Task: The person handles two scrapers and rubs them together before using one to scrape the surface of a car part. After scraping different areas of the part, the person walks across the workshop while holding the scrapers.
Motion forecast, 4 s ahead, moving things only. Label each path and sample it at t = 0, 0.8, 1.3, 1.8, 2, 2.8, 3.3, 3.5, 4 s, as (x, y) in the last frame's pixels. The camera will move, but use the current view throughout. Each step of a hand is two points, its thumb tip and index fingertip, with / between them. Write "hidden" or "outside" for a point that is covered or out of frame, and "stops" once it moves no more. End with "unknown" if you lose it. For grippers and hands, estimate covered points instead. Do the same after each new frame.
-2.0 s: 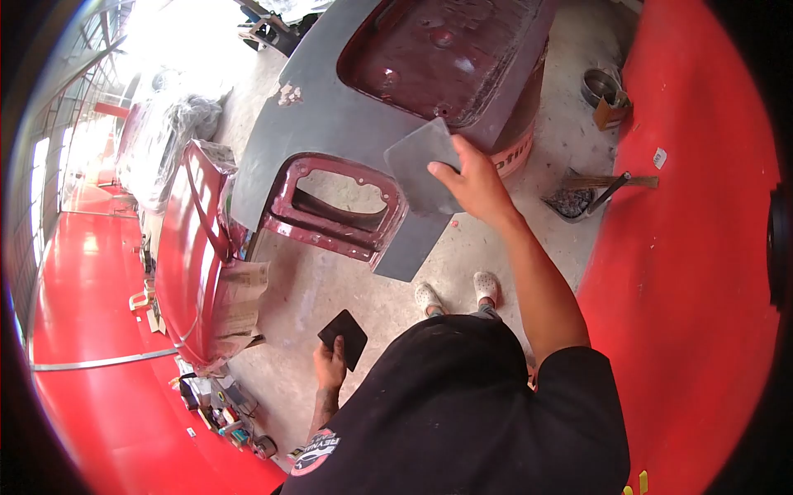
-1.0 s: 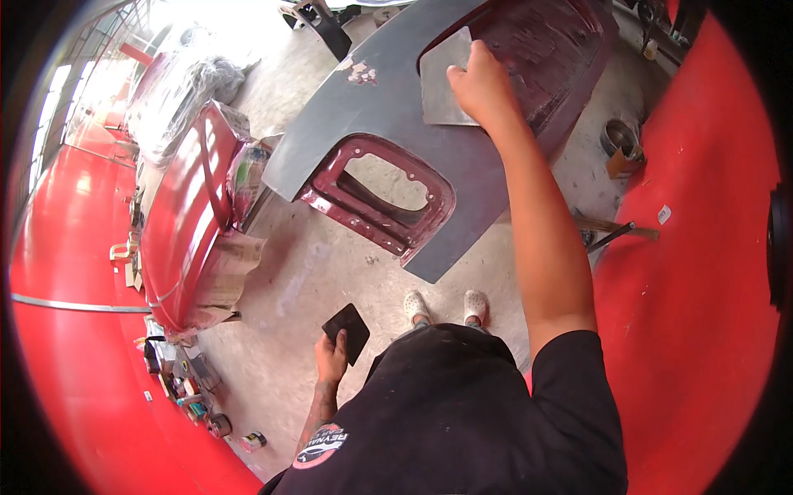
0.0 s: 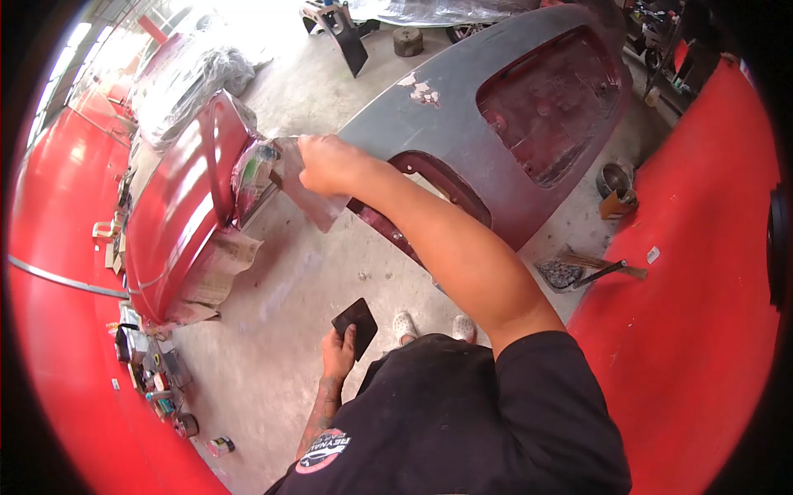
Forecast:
gray metal scraper: (310, 188) (471, 106) (351, 312) (271, 251) (230, 220) (249, 154) (251, 154) hidden hidden
dark metal scraper: (356, 327) (293, 323) (286, 314) (253, 274) (224, 245) (246, 162) (245, 158) hidden hidden
left hand: (350, 328)/(349, 327) (279, 323)/(284, 317) (263, 313)/(272, 300) (241, 279)/(247, 275) (217, 249)/(225, 250) (241, 170)/(245, 171) (244, 163)/(243, 153) (245, 160)/(244, 145) (247, 150)/(245, 144)
right hand: (328, 145)/(332, 132) (464, 88)/(478, 72) (356, 305)/(357, 289) (270, 259)/(273, 252) (228, 232)/(232, 227) (250, 153)/(258, 148) (260, 151)/(267, 143) (299, 133)/(306, 130) (344, 99)/(351, 99)

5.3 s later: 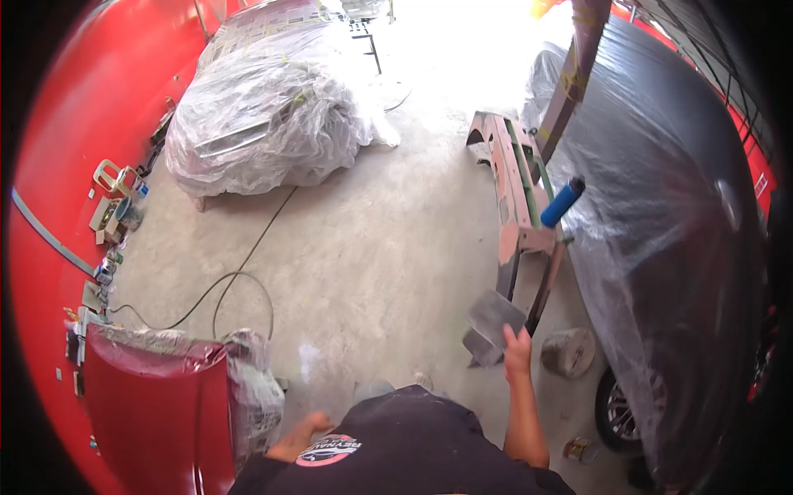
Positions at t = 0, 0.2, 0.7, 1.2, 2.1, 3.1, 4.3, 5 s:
gray metal scraper: (483, 344) (470, 238) (468, 129) (464, 86) (482, 81) (501, 61) (496, 41) hidden
dark metal scraper: (496, 318) (468, 210) (466, 117) (464, 81) (484, 81) (502, 61) (494, 41) hidden
left hand: (331, 425)/(325, 425) (314, 417)/(312, 422) (358, 129)/(356, 132) (375, 160)/(375, 165) (420, 60)/(419, 63) (468, 39)/(466, 41) (462, 36)/(459, 38) (433, 14)/(432, 16)
right hand: (507, 329)/(505, 320) (485, 214)/(482, 210) (483, 269)/(488, 276) (468, 80)/(471, 82) (485, 79)/(489, 83) (502, 60)/(505, 62) (495, 40)/(496, 41) (468, 30)/(469, 31)

